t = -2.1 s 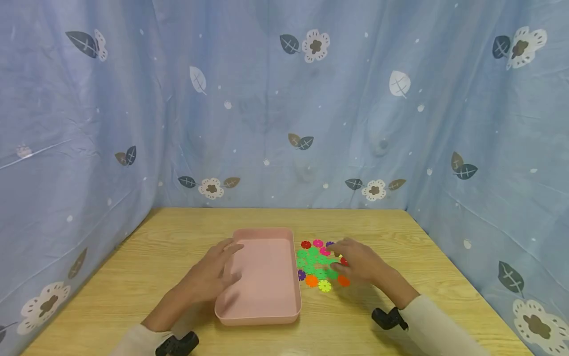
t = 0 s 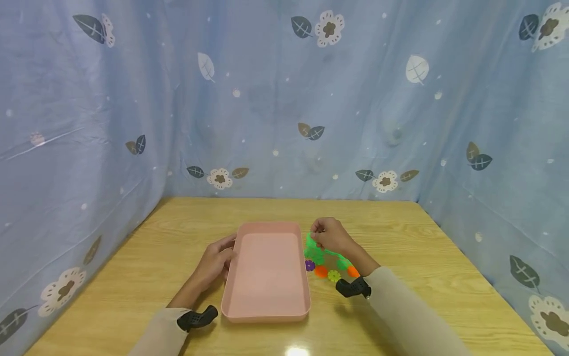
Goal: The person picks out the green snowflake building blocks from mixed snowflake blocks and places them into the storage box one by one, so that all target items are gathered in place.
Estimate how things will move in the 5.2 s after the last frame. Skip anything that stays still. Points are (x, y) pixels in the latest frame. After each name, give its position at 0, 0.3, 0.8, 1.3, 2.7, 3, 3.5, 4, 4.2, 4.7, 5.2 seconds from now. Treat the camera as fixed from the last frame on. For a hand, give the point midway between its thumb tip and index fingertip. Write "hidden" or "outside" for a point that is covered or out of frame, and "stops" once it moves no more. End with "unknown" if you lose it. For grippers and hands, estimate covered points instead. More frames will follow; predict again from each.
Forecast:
green snowflake block: (311, 238) (299, 234) (277, 231) (255, 237) (244, 252) stops
right hand: (313, 237) (301, 232) (278, 229) (257, 237) (245, 244) (245, 240) (254, 232) (288, 222) (299, 226) (311, 247) (307, 256)

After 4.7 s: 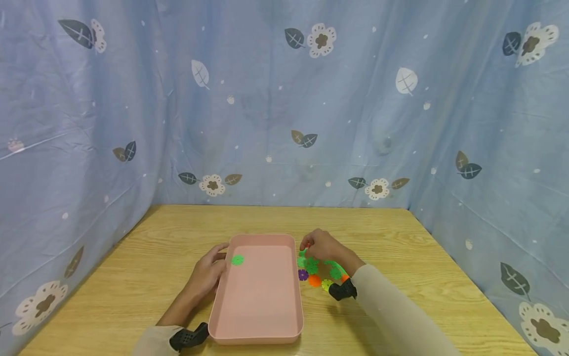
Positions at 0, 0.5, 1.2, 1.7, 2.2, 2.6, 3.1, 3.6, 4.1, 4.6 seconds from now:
green snowflake block: (302, 263) (302, 263) (301, 261) (301, 246) (291, 242) (278, 244) (264, 252) (257, 255) (251, 258) (250, 259)
right hand: (304, 255) (301, 264) (305, 262) (305, 246) (293, 240) (280, 244) (266, 252) (258, 256) (255, 259) (253, 259)

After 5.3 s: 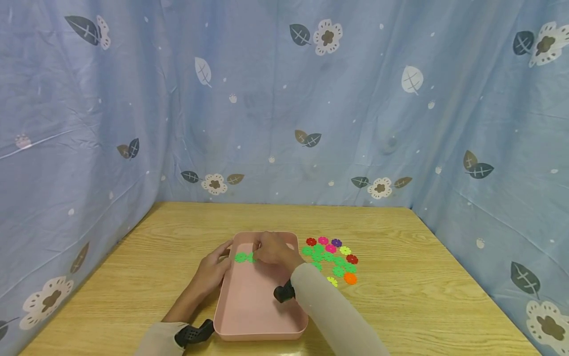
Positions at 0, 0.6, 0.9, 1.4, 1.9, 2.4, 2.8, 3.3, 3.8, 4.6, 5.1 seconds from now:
right hand: (255, 258) (256, 256) (257, 253) (267, 240) (276, 235) (289, 242) (297, 239) (306, 245) (304, 252) stops

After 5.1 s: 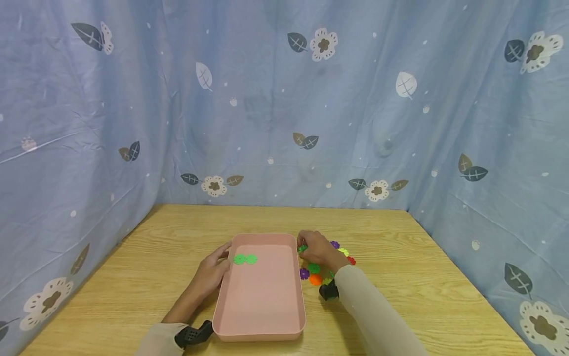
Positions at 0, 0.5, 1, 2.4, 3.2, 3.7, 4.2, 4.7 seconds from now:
green snowflake block: (302, 249) (305, 243) (302, 233) (274, 240) (262, 254) (263, 259) stops
right hand: (303, 253) (308, 244) (304, 233) (274, 240) (264, 252) (264, 257) stops

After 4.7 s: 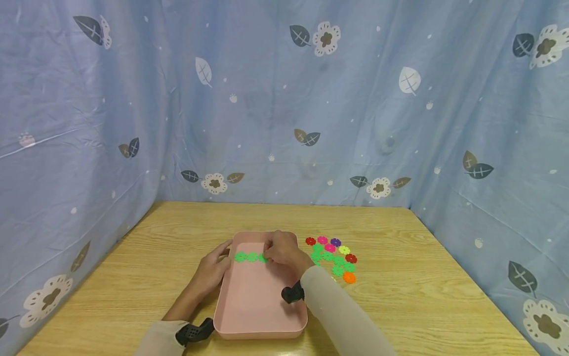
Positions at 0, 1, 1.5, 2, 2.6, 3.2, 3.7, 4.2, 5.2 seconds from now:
green snowflake block: (317, 256) (317, 256) (317, 256) (317, 256) (317, 256) (317, 256) (317, 256) (316, 256) (310, 237)
right hand: (265, 257) (267, 245) (283, 237) (296, 237) (312, 239) (318, 255) (319, 258) (319, 258) (312, 236)

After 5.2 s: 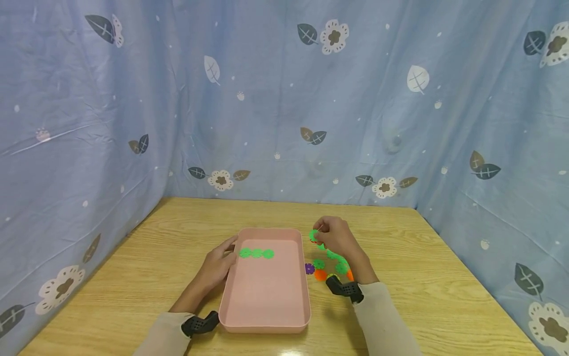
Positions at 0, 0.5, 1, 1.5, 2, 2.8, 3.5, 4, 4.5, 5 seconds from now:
green snowflake block: (314, 234) (302, 233) (292, 237) (281, 247) (279, 254) stops
right hand: (316, 234) (305, 231) (294, 236) (284, 244) (283, 250) (283, 253) (282, 250) (290, 240) (304, 236) (319, 241)

